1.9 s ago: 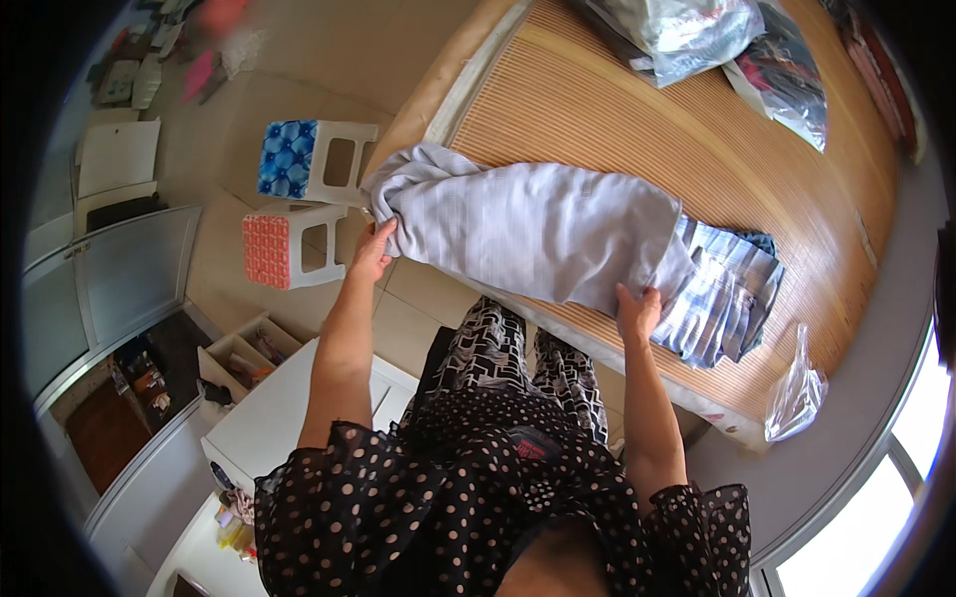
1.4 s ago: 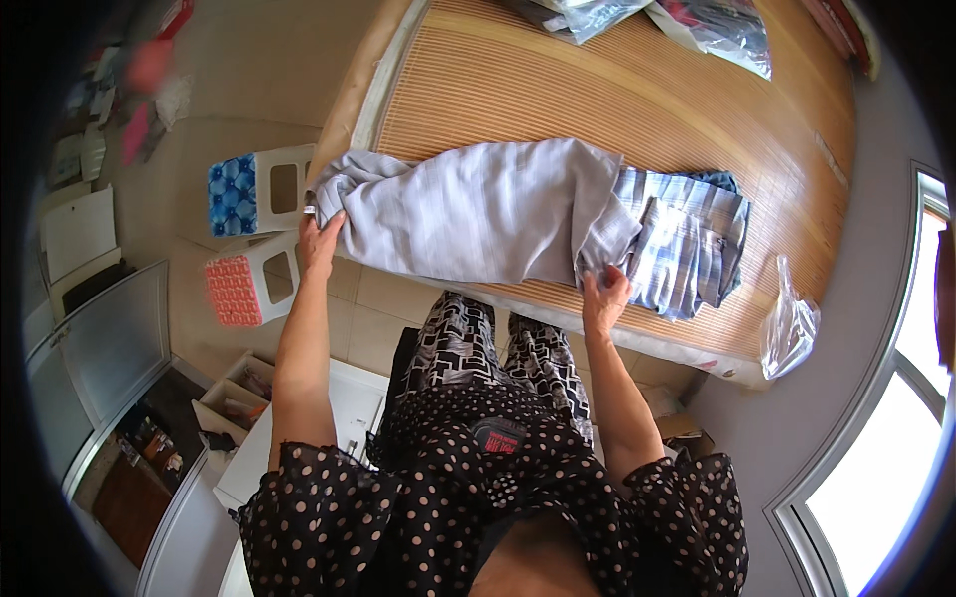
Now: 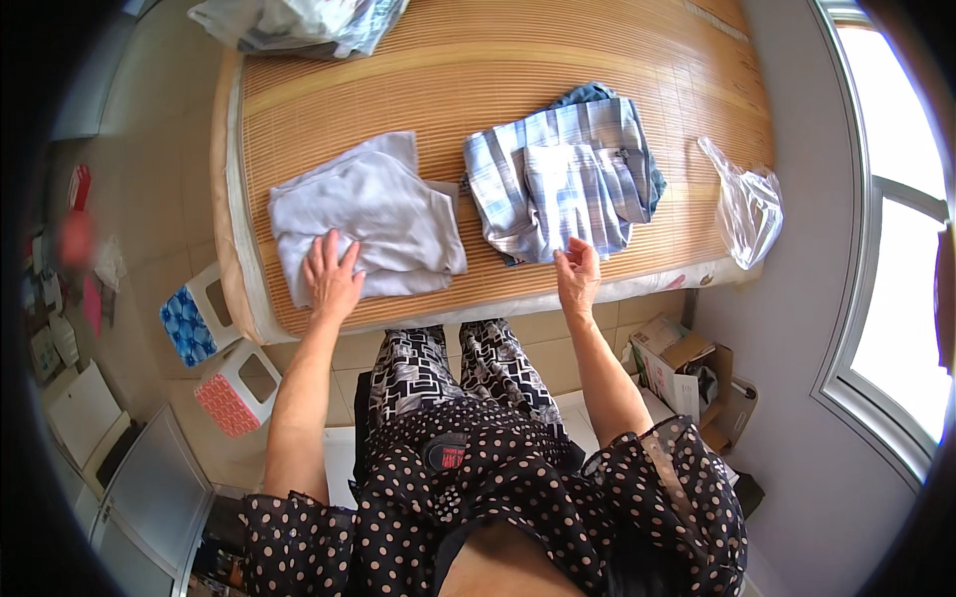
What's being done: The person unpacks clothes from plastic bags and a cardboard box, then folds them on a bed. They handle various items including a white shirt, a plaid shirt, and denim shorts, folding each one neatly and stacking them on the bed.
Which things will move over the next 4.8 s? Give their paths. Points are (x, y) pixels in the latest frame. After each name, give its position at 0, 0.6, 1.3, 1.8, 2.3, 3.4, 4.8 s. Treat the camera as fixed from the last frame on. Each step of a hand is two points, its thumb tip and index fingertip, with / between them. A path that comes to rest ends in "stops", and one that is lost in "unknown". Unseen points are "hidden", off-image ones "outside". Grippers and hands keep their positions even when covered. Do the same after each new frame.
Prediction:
light gray garment: (367, 221) (312, 230) stops
blue plaid pleated skirt: (557, 179) (551, 186) (536, 197) (557, 236) (586, 247) (501, 218) (424, 161)
left hand: (362, 276)/(357, 246) (438, 237)/(449, 238) (466, 243)/(446, 209) (495, 328)/(517, 321) (543, 336)/(540, 296) (250, 240)/(245, 186) (336, 250)/(364, 239)
right hand: (554, 254)/(569, 240) (513, 276)/(515, 250) (554, 228)/(568, 204) (604, 326)/(602, 314) (544, 356)/(550, 328) (730, 250)/(733, 218) (366, 254)/(356, 206)

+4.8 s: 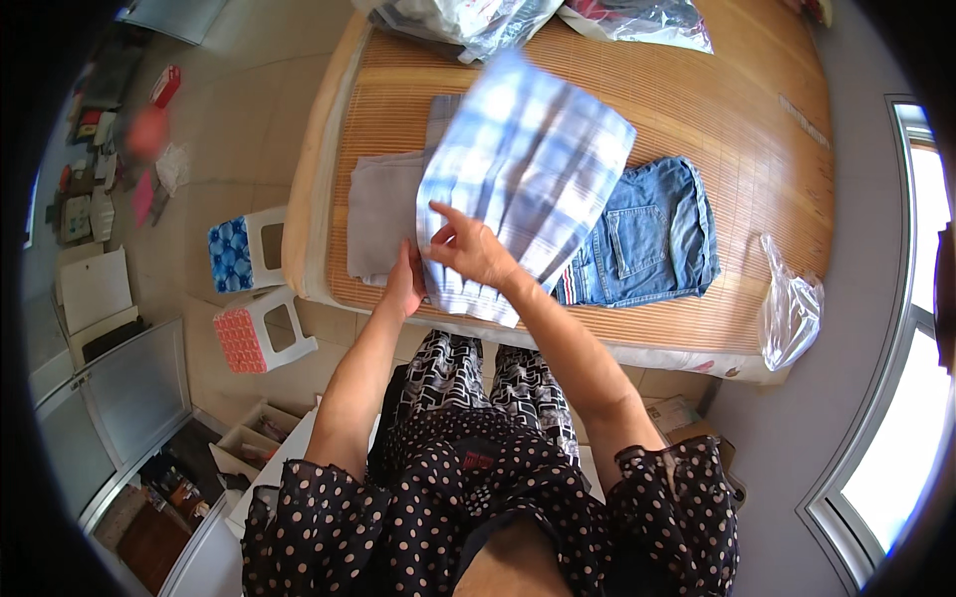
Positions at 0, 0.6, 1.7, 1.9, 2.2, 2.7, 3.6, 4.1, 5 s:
blue plaid pleated skirt: (515, 187) (512, 196) (505, 223) (509, 228) (504, 225) (614, 200) (593, 217) (409, 221) (277, 268)
blue denim shorts: (645, 234) (645, 234) (645, 234) (645, 234) (645, 234) (645, 234) (503, 166) (424, 139) hidden
left hand: (407, 239)/(434, 238) (443, 238)/(453, 239) (421, 233)/(400, 217) (432, 236)/(399, 222) (419, 221)/(399, 216) (515, 253)/(515, 243) (492, 239)/(497, 234) (331, 223)/(326, 204) (228, 298)/(244, 290)
right hand: (439, 250)/(442, 206) (566, 285)/(557, 253) (580, 276)/(584, 278) (574, 284)/(593, 282) (563, 281)/(578, 277) (717, 220)/(725, 210) (687, 239)/(685, 223) (486, 253)/(507, 245) (337, 260)/(349, 234)

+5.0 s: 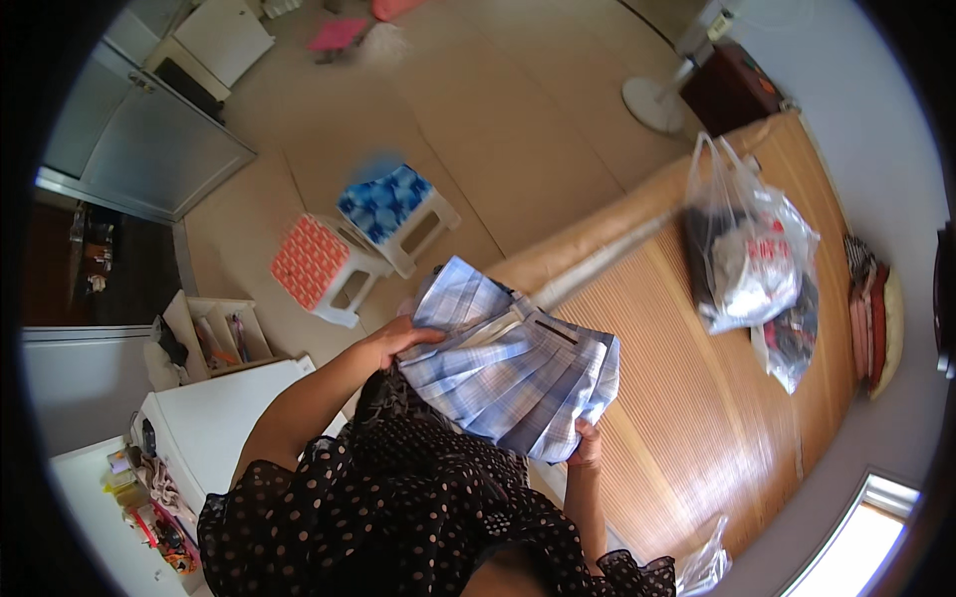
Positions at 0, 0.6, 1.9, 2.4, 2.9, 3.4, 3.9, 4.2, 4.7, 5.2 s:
light gray garment: hidden hidden hidden hidden hidden (472, 166) (436, 90) (434, 83) (379, 88) (479, 53)
blue plaid pleated skirt: (511, 366) (373, 233) (396, 200) (383, 198) (325, 153) (469, 28) outside outside outside outside
blue denim shorts: hidden hidden hidden hidden hidden (523, 105) (551, 59) (556, 50) (532, 89) (563, 33)
plastic bag of clothes with red lettering: (747, 254) (747, 254) (747, 254) (747, 254) (747, 254) (747, 254) (747, 254) (603, 363) (613, 383) (594, 350)
left hand: (440, 336)/(444, 328) (289, 227)/(302, 219) (325, 172)/(342, 160) (310, 155)/(335, 147) (295, 149)/(327, 130) (434, 77)/(451, 113) outside/(469, 28) outside/(476, 11) outside/(471, 9) outside/(500, 3)
right hand: (576, 423)/(574, 394) (442, 259)/(447, 239) (428, 275)/(449, 247) (436, 304)/(463, 270) (366, 215)/(388, 197) (369, 113)/(407, 97) (465, 271)/(487, 285) (564, 291)/(565, 270) (708, 341)/(726, 288) (447, 338)/(471, 369)

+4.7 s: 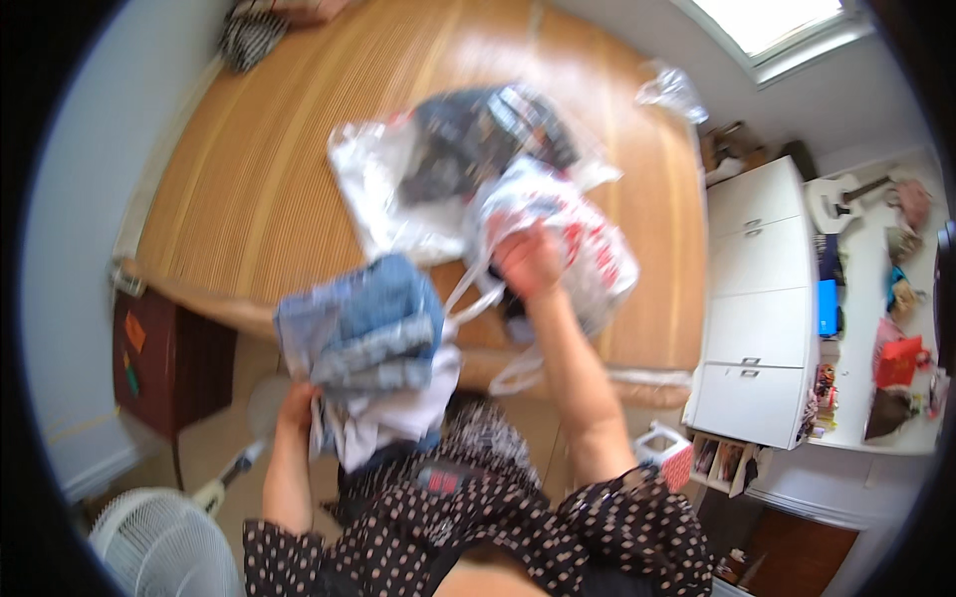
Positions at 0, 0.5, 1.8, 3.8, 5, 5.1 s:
light gray garment: (391, 418) (359, 355) (356, 299) (630, 582) (649, 464) (664, 436)
blue plaid pleated skirt: (309, 325) (277, 313) hidden (655, 551) (600, 451) (608, 430)
blue denim shorts: (385, 321) (326, 289) (355, 261) (669, 593) (636, 467) (648, 442)
plastic bag of clothes with red lettering: (556, 251) (535, 267) (506, 410) stops
left hand: (312, 390)/(323, 363) (293, 358)/(314, 344) (301, 311)/(326, 310) (638, 576)/(633, 574) (602, 496)/(599, 476) (586, 465)/(581, 449)
right hand: (533, 220)/(506, 211) (542, 360)/(559, 344) (496, 501)/(503, 494) outside (582, 543)/(583, 541) (599, 531)/(601, 528)

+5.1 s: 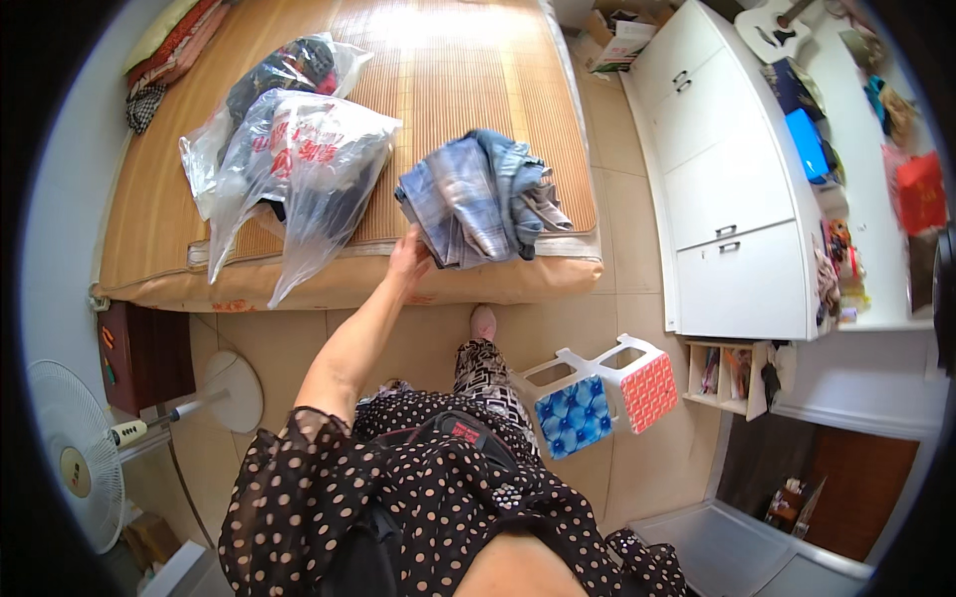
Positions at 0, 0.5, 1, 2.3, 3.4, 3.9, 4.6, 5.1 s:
light gray garment: (547, 206) hidden hidden hidden (567, 167) stops
blue plaid pleated skirt: (453, 206) (478, 169) (478, 148) (458, 162) (503, 78) (522, 64) stops
blue denim shorts: (511, 179) (562, 117) (562, 117) (525, 168) (537, 109) (514, 142) (534, 148) (535, 150)
left hand: (416, 229)/(413, 234) (447, 204)/(422, 221) (494, 191)/(463, 179) (419, 201)/(413, 200) (506, 158)/(499, 139) (456, 166)/(450, 165) (476, 162)/(478, 168) (474, 162)/(477, 168)
right hand: (525, 496)/(528, 494) (619, 259)/(616, 258) (515, 181)/(512, 167) (596, 181)/(591, 183) (531, 181)/(523, 172) (603, 196)/(603, 199) (600, 205)/(598, 211) (601, 209)/(598, 213)

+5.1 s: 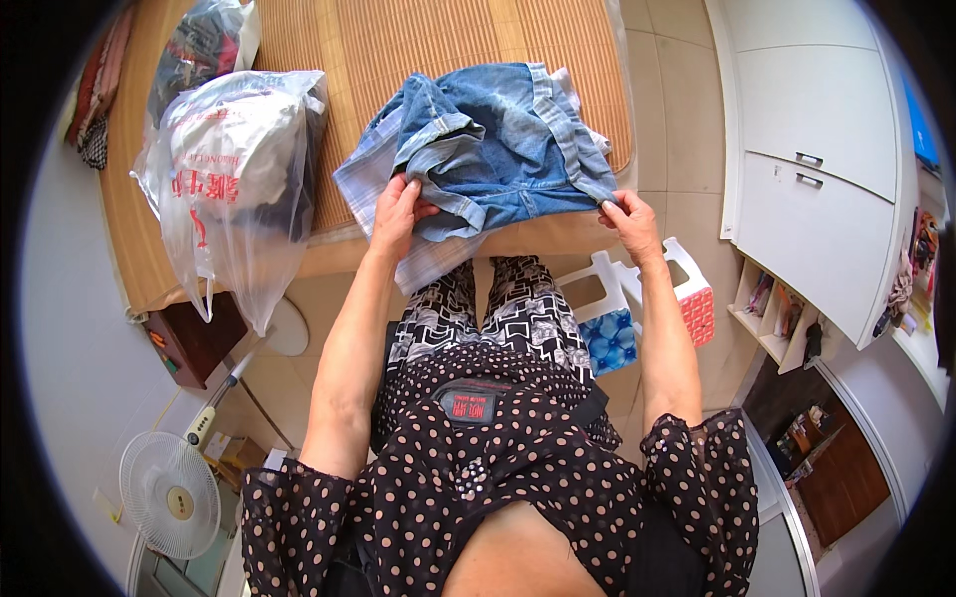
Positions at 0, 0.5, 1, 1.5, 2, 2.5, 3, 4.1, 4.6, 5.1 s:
blue plaid pleated skirt: (373, 176) (373, 176) (401, 201) (469, 147) (421, 172) (429, 198) (461, 152) stops
blue denim shorts: (500, 146) (503, 142) (493, 136) (409, 86) (409, 86) (511, 115) (416, 92) stops
left hand: (417, 179)/(426, 173) (400, 213)/(402, 196) (404, 242)/(376, 222) (477, 200)/(466, 168) (412, 229)/(398, 219) (410, 233)/(404, 223) (437, 230)/(423, 203) (428, 191)/(426, 178) (449, 184)/(429, 163) (464, 159)/(449, 144)
right hand: (606, 202)/(605, 201) (614, 190)/(618, 180) (551, 93)/(544, 76) (602, 171)/(610, 158) (455, 243)/(442, 230) (553, 176)/(551, 156) (636, 163)/(641, 154) (551, 130)/(553, 120) (558, 134)/(561, 117) (560, 138)/(571, 121)

